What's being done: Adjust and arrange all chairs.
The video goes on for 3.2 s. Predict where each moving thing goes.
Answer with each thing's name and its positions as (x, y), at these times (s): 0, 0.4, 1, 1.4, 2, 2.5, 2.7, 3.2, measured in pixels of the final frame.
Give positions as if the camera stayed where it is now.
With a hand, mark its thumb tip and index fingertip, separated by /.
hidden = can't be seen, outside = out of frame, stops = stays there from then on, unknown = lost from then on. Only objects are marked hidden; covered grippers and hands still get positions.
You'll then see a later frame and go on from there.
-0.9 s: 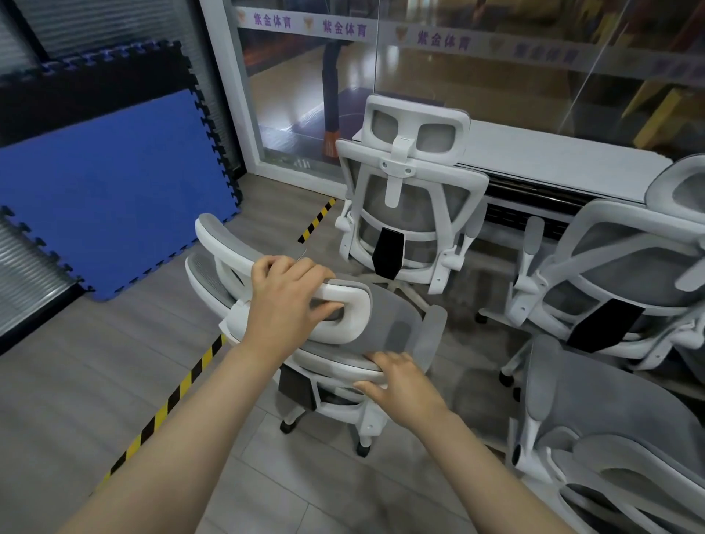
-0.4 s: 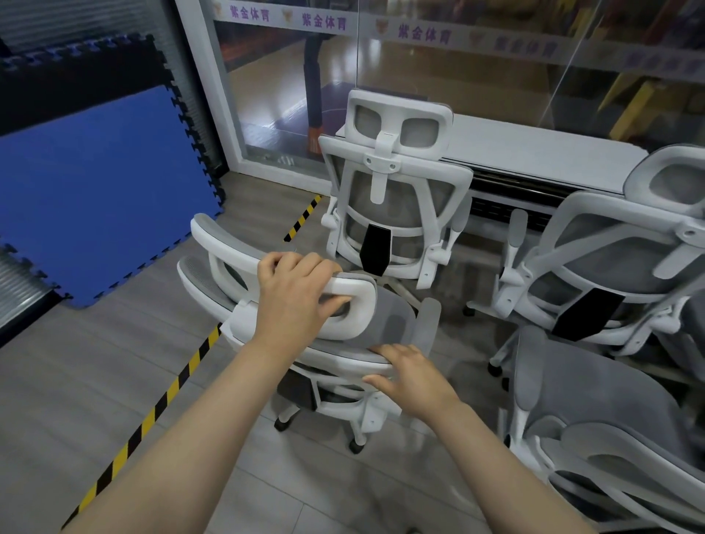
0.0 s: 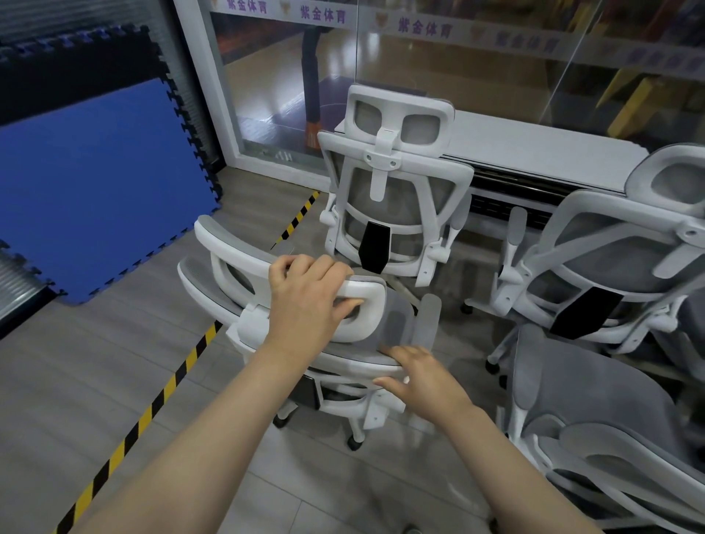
white office chair with grey mesh: (319, 336) (318, 335) (308, 341) (289, 326) stops
white office chair with grey mesh: (611, 436) (611, 436) (611, 436) (611, 436) outside outside outside outside
left hand: (356, 295)/(344, 276) (356, 298)/(344, 278) (351, 298)/(346, 273) (428, 371)/(444, 337) (686, 523)/(685, 462) outside outside outside/(702, 484)
right hand: (374, 375)/(380, 343) (375, 376)/(381, 346) (381, 378)/(392, 343) (504, 413)/(518, 374) outside outside outside outside

